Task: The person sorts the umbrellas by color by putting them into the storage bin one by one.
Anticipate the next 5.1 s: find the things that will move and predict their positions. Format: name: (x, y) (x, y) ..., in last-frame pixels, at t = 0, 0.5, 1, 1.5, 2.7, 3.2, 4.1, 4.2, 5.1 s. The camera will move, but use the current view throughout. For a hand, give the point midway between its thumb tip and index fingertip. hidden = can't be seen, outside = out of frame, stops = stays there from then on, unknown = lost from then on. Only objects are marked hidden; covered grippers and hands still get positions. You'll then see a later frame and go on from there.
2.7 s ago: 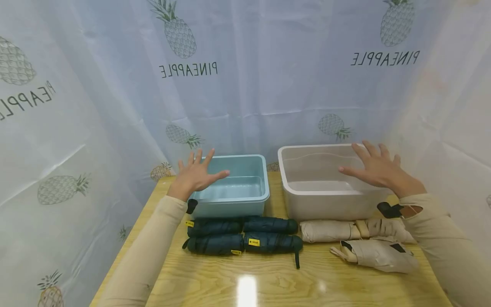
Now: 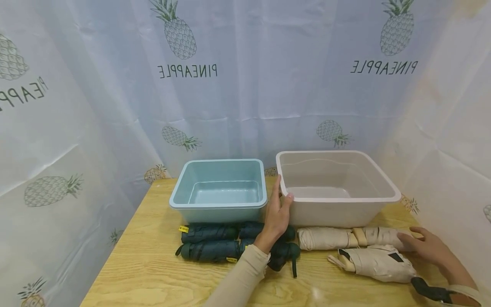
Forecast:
beige folded umbrella: (383, 238) (383, 238) (383, 238) (383, 234) (388, 227) (385, 223) (374, 209) (374, 206) hidden

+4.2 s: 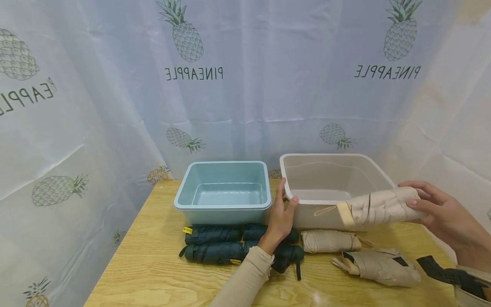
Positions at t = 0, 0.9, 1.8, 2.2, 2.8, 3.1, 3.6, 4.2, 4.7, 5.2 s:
beige folded umbrella: (381, 207) hidden (333, 162) (326, 165) (319, 171) (316, 173) (309, 178) (307, 184) (311, 194) (311, 194)

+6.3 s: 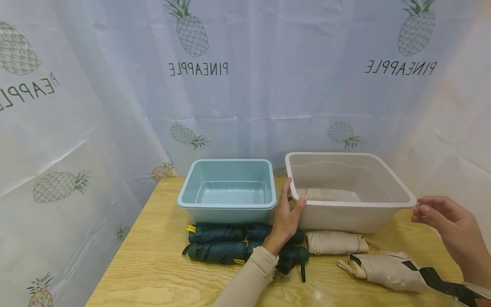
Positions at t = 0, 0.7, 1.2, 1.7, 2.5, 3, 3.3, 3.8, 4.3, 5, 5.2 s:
beige folded umbrella with black patch: (387, 271) (387, 271) (387, 271) (388, 272) (389, 274) (389, 272) (389, 268) (388, 264) (393, 262) (398, 244) (397, 241)
right hand: (423, 208) (416, 249) (413, 262) (410, 263) (414, 270) (410, 264) (412, 257) (412, 254) (418, 250) (426, 236) (427, 234)

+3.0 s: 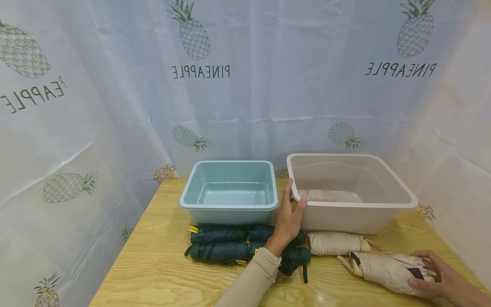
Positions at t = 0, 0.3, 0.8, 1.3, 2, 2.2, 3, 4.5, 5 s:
beige folded umbrella with black patch: (390, 271) (390, 268) (390, 264) (394, 261) (397, 243) (396, 240) (393, 227) hidden (367, 183)
right hand: (411, 265) (413, 258) (414, 254) (420, 250) (427, 236) (429, 234) (428, 219) unknown

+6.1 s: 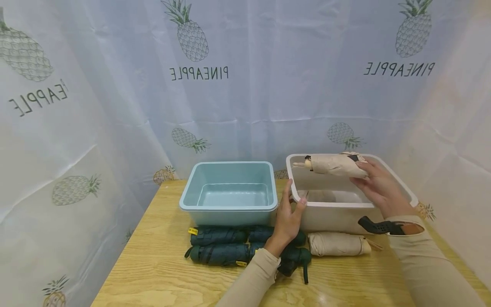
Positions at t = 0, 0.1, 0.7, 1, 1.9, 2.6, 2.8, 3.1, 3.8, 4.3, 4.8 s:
beige folded umbrella with black patch: (337, 165) (336, 165) (330, 171) (326, 177) (322, 186) (325, 191) (325, 192) (333, 200) stops
right hand: (361, 161) (359, 161) (350, 163) (345, 168) (340, 177) (344, 175) (343, 174) (341, 175) (344, 169) (363, 194) (370, 227)

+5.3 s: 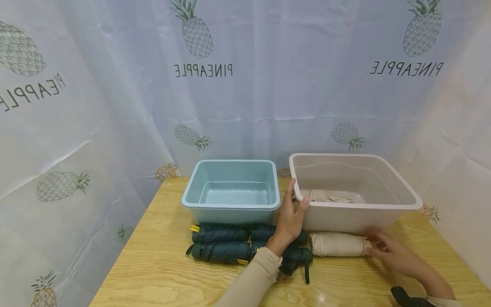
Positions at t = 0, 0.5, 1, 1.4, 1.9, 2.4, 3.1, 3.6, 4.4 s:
beige folded umbrella: (341, 245) (342, 245) (343, 246) (343, 247) (343, 245) (342, 244) (350, 238) (356, 234) hidden
right hand: (368, 245) (365, 248) (365, 251) (369, 253) (372, 245) (372, 242) (375, 232) (382, 223) unknown

